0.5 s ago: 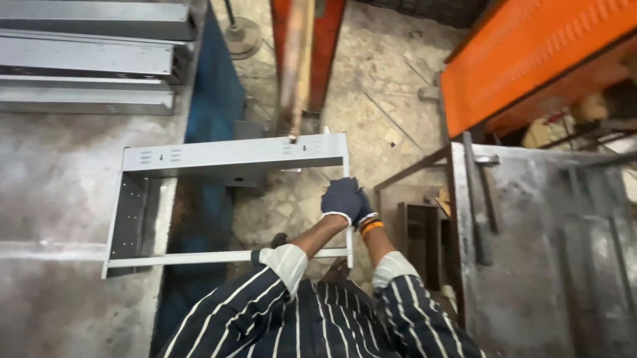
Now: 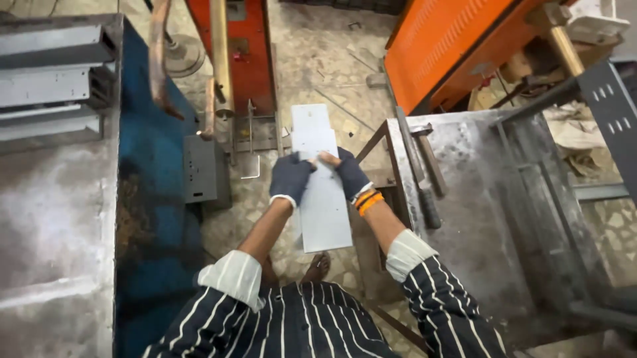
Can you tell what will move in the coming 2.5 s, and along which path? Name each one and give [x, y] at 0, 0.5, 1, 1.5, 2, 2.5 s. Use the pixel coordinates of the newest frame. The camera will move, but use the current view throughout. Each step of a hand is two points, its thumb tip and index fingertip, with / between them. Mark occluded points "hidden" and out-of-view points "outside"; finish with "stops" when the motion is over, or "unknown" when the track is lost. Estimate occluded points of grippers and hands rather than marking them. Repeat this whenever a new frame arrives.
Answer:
grey sheet-metal frame: [320, 181] [342, 179] [301, 202] [255, 180] [222, 174] [239, 187]
small grey metal strip: hidden [321, 177] [269, 214] [225, 201] [194, 178] hidden
left hand: [315, 164]/[310, 163] [323, 160]/[327, 171] [272, 198]/[279, 218] [234, 185]/[240, 203] [193, 172]/[203, 179] [178, 135]/[175, 140]
right hand: [324, 155]/[316, 154] [339, 152]/[332, 151] [285, 176]/[279, 173] [242, 151]/[244, 144] [218, 184]/[228, 117] [218, 185]/[227, 120]

